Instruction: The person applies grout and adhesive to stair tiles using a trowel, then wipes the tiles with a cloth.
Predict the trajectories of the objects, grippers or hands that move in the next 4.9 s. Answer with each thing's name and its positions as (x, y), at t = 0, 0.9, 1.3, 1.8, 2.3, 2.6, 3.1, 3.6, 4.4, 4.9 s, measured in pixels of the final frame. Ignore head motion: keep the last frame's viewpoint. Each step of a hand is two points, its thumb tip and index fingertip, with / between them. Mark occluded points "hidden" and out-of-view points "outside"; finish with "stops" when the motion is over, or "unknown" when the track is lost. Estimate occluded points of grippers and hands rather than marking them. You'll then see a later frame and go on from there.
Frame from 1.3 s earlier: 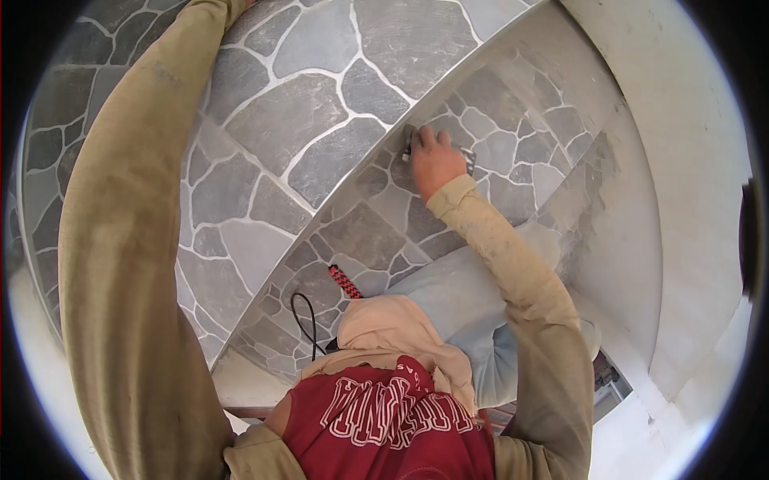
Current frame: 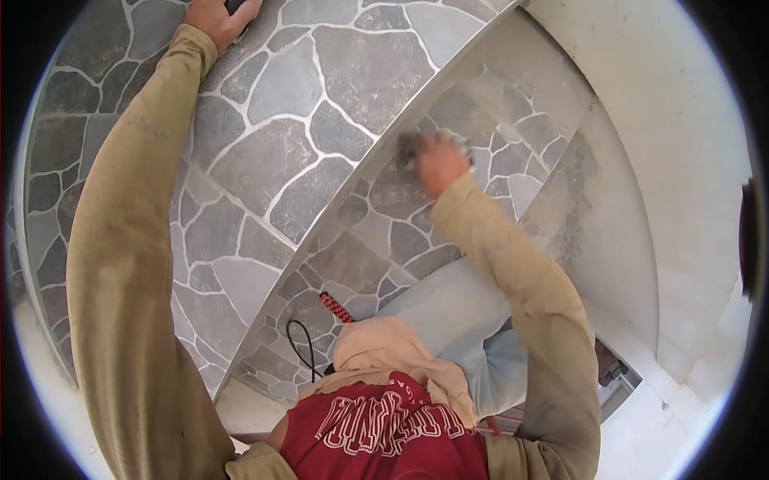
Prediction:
black rectangular trowel with white handle: (423, 152) (439, 124) (438, 110) (457, 129) (453, 89) (452, 155) (499, 129) (398, 146) (422, 122) (441, 95)
right hand: (422, 157)/(420, 146) (448, 109)/(455, 115) (452, 105)/(456, 110) (475, 105)/(485, 99) (469, 77)/(473, 83) (464, 129)/(461, 129) (502, 121)/(499, 127) (402, 134)/(408, 130) (434, 110)/(440, 114) (454, 83)/(459, 90)

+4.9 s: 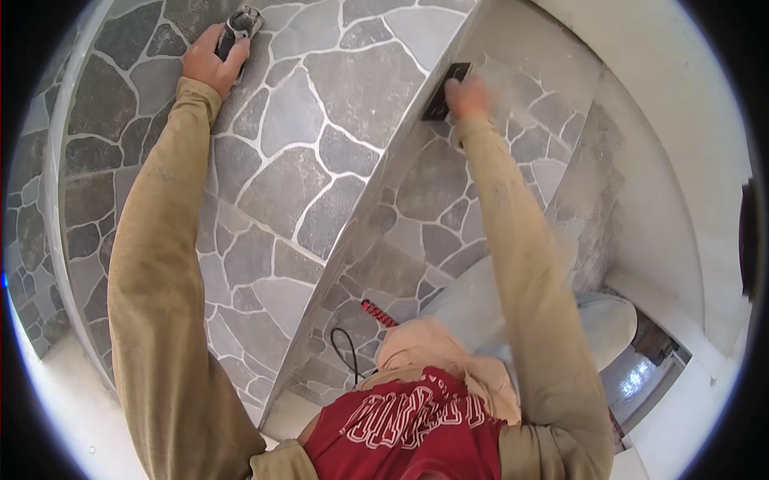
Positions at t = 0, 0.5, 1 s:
black rectangular trowel with white handle: (447, 92) (456, 88) (396, 195)
right hand: (457, 78)/(464, 84) (460, 75)/(471, 79) (398, 194)/(400, 189)

